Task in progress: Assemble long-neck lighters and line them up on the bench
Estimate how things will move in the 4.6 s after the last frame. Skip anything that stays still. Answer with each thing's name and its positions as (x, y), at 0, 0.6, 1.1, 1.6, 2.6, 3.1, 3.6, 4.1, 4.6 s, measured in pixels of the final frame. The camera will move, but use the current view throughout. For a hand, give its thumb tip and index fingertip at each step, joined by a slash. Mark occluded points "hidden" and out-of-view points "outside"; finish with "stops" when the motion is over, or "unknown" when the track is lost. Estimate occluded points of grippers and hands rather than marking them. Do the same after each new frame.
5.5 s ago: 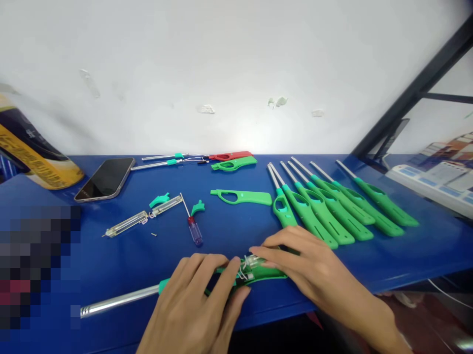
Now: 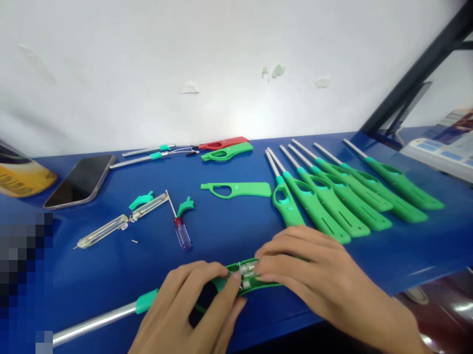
green long-neck lighter: (231, 280) (225, 287) (204, 298) (199, 296) (197, 300) (205, 290) stops
green lighter casing half: (238, 189) (232, 190) (228, 195) (226, 218) (220, 300) (229, 286) stops
right hand: (265, 274)/(253, 276) (254, 199)/(235, 186) (253, 205)/(231, 193) unknown

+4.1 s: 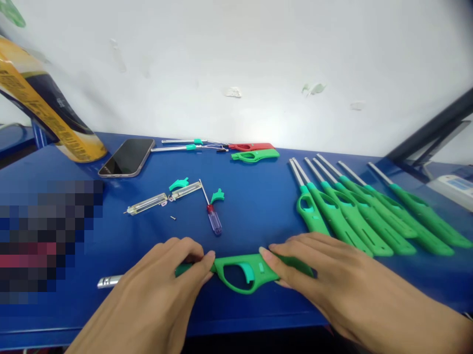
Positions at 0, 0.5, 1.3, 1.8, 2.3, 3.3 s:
green long-neck lighter: (235, 271) (235, 270) (242, 271) (244, 277) (242, 273) (235, 270)
green lighter casing half: (259, 270) (259, 269) (270, 272) (273, 278) (270, 272) (260, 270)
left hand: (192, 277)/(217, 266) (163, 286)/(188, 265) (168, 291)/(219, 258) unknown
right hand: (302, 271)/(260, 257) (323, 281)/(261, 257) (297, 283)/(265, 249) (293, 289)/(263, 254) (288, 282)/(271, 251) (273, 286)/(252, 254)

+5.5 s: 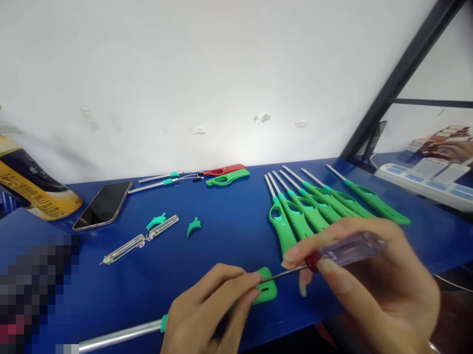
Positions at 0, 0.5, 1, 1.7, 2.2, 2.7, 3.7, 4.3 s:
small screwdriver with purple and red handle: (327, 257) (323, 255) (315, 259) (304, 264) (290, 247) (280, 256) (284, 261) (284, 256)
left hand: (248, 290)/(264, 276) (242, 289)/(263, 278) (245, 290)/(265, 280) (262, 277)/(279, 274) (257, 293)/(267, 273) (250, 299)/(264, 279) (252, 301)/(265, 274) (251, 300)/(266, 274)

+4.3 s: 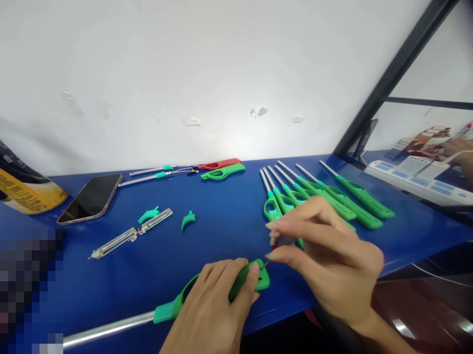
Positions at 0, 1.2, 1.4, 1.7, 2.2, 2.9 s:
right hand: (275, 247)/(275, 225) (271, 253)/(269, 225) (284, 241)/(267, 230) (283, 251)/(269, 228) (277, 250)/(265, 234) (269, 249)/(268, 236)

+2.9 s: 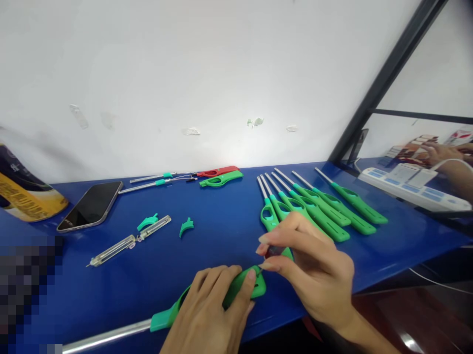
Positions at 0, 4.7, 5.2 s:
green long-neck lighter: (186, 303) (254, 240) (254, 240)
small screwdriver with purple and red handle: (272, 253) (208, 233) (208, 233)
right hand: (262, 254)/(260, 241) (225, 186)/(219, 179) (222, 183)/(217, 173)

